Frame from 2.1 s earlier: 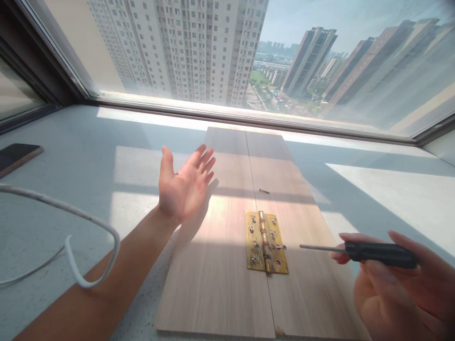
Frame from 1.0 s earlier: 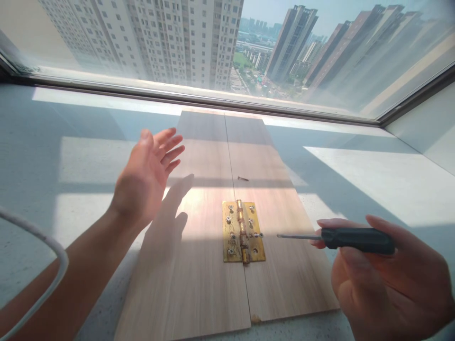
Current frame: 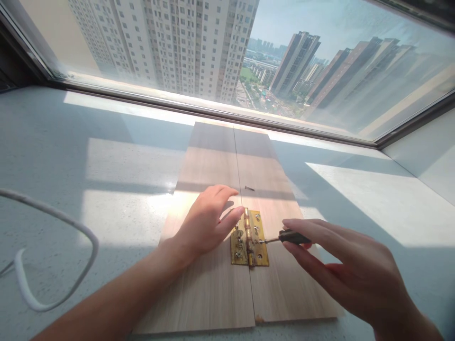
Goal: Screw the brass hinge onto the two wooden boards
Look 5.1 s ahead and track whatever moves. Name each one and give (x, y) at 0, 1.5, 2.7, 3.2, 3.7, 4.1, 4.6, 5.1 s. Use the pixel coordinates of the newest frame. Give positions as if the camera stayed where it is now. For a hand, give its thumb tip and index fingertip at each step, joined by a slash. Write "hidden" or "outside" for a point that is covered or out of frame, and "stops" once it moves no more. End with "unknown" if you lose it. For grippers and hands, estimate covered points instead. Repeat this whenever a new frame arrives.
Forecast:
screwdriver with dark handle: (287, 237) (289, 236) (282, 246) (285, 242) (296, 239) (293, 240) (290, 233) (290, 247)
left hand: (241, 206)/(240, 196) (231, 204)/(232, 198) (228, 203)/(232, 196) (245, 224)/(249, 203) (303, 244)/(310, 228) (289, 243)/(310, 238) (322, 230)/(302, 250) (308, 218)/(303, 240)
right hand: (293, 244)/(285, 229) (276, 244)/(289, 240) (311, 248)/(304, 264) (276, 246)/(314, 259) (311, 236)/(312, 241) (321, 205)/(310, 213) (311, 208)/(303, 218) (312, 207)/(303, 217)

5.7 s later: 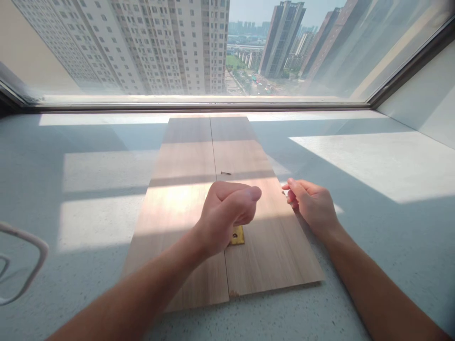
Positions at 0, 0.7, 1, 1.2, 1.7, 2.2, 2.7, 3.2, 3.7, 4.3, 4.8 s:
screwdriver with dark handle: hidden hidden hidden (244, 207) hidden hidden hidden hidden hidden hidden (249, 216)
left hand: (261, 194)/(230, 222) (240, 181)/(252, 204) (270, 203)/(253, 228) (257, 207)/(255, 215) (253, 202)/(242, 230) (244, 188)/(257, 198) (263, 190)/(249, 222) (251, 194)/(251, 235) (255, 197)/(232, 218) (245, 190)/(256, 211) (255, 191)/(253, 226)
right hand: (288, 179)/(284, 191) (289, 178)/(285, 193) (290, 179)/(286, 194) (289, 178)/(284, 193) (289, 180)/(285, 195) (289, 180)/(284, 194) (287, 181)/(285, 196) (286, 183)/(292, 203) stops

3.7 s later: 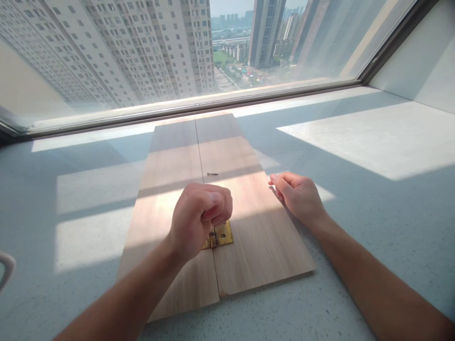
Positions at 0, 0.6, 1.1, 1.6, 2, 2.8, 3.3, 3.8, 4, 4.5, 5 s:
screwdriver with dark handle: hidden hidden (217, 218) (217, 215) (218, 214) (216, 211) (214, 219) (212, 227) (211, 230) (216, 213) (202, 222)
left hand: (222, 198)/(201, 221) (215, 192)/(225, 212) (222, 192)/(223, 227) (214, 187)/(204, 227) (209, 185)/(222, 209) (208, 187)/(221, 203) (233, 191)/(211, 226) (196, 198)/(218, 213) (227, 199)/(215, 238) (207, 198)/(230, 207) (220, 193)/(207, 225)

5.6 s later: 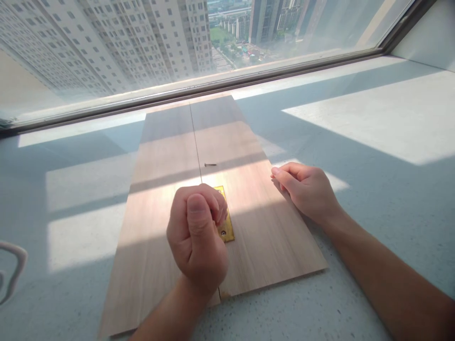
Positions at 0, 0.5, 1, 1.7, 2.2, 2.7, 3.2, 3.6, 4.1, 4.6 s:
screwdriver with dark handle: hidden hidden hidden (215, 216) (220, 210) (224, 204) (224, 218) (231, 216) (228, 217) (221, 219)
left hand: (198, 197)/(222, 219) (215, 198)/(223, 220) (226, 208)/(225, 251) (212, 202)/(228, 206) (224, 189)/(207, 238) (189, 171)/(243, 179) (130, 231)/(147, 206) (122, 228)/(131, 222) (120, 229)/(132, 225) (120, 230)/(131, 232)
right hand: (275, 169)/(285, 190) (273, 170)/(281, 188) (272, 171)/(280, 188) (272, 171)/(281, 188) (274, 169)/(276, 181) (221, 212)/(214, 204) (257, 222)/(252, 236) (251, 217)/(252, 235) (245, 220)/(243, 235) (237, 221)/(237, 238)

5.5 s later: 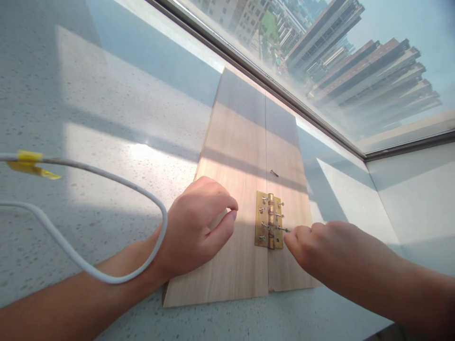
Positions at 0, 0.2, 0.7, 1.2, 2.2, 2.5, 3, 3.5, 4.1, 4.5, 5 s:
screwdriver with dark handle: (288, 230) (295, 232) (290, 233) (298, 234) (299, 233) (310, 238) (298, 232) (293, 231) (312, 242) (298, 234) (292, 233)
right hand: (320, 248)/(310, 258) (306, 234)/(312, 244) (322, 243)/(317, 257) (307, 239)/(309, 249) (308, 243)/(311, 253) (313, 240)/(314, 249) (311, 234)/(309, 242) (320, 239)/(320, 253) (310, 240)/(313, 249) (303, 235)/(313, 249) (312, 245)/(311, 255)

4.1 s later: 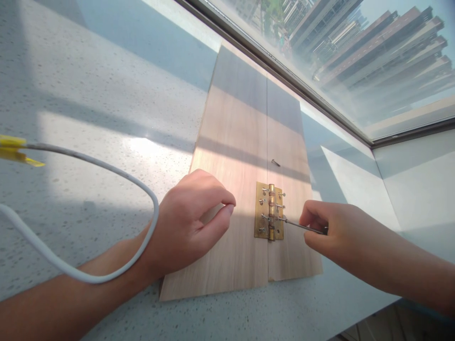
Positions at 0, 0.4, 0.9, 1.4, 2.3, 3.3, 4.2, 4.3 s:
screwdriver with dark handle: (313, 230) (299, 223) (292, 222) (295, 221) (293, 221) (295, 221) (293, 209) (292, 207)
right hand: (311, 229)/(313, 238) (303, 224)/(314, 237) (312, 234)/(311, 243) (328, 236)/(321, 247) (328, 237)/(316, 249) (301, 218)/(316, 231) unknown

